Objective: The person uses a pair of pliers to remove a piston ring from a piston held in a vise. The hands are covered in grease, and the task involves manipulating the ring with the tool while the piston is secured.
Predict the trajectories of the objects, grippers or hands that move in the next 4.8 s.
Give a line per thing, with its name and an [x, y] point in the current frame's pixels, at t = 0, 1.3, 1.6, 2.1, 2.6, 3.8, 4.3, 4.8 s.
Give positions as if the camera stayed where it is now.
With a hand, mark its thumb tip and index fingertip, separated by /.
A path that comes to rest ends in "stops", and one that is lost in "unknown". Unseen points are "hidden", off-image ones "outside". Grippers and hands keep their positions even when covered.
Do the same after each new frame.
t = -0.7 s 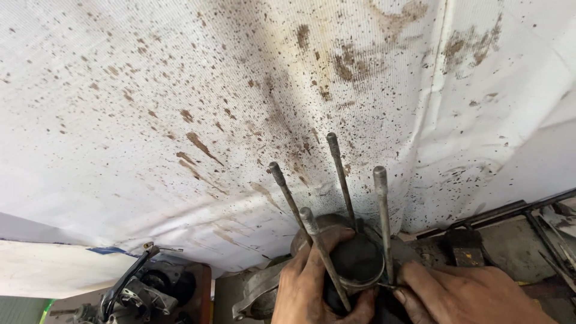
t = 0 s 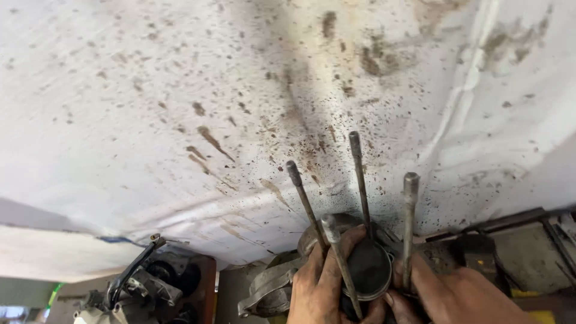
thin metal hand tool: [401, 292] [400, 292] [394, 290] [394, 288] [392, 290] [391, 286] [396, 284] [405, 289]
left hand: [375, 292]/[355, 229] [385, 293]/[358, 233] [390, 294]/[357, 230] [386, 293]/[355, 230] [386, 291]/[355, 230] [393, 293]/[354, 233] [394, 294]/[354, 237] [393, 299]/[356, 235]
right hand: [400, 306]/[399, 271] [404, 302]/[404, 265] [412, 304]/[417, 279] [412, 305]/[413, 277] [410, 303]/[408, 270] [402, 294]/[388, 266] [400, 289]/[384, 262] [405, 310]/[385, 281]

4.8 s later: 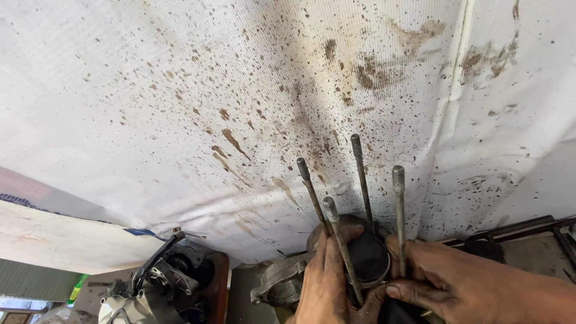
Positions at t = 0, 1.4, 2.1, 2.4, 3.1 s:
left hand: [384, 285]/[353, 226] [377, 284]/[352, 226] [379, 291]/[355, 226] [373, 296]/[349, 224] [378, 291]/[360, 222]
right hand: [395, 295]/[380, 272] [405, 301]/[397, 273] [438, 322]/[420, 288] [425, 317]/[412, 287] [433, 312]/[421, 281]

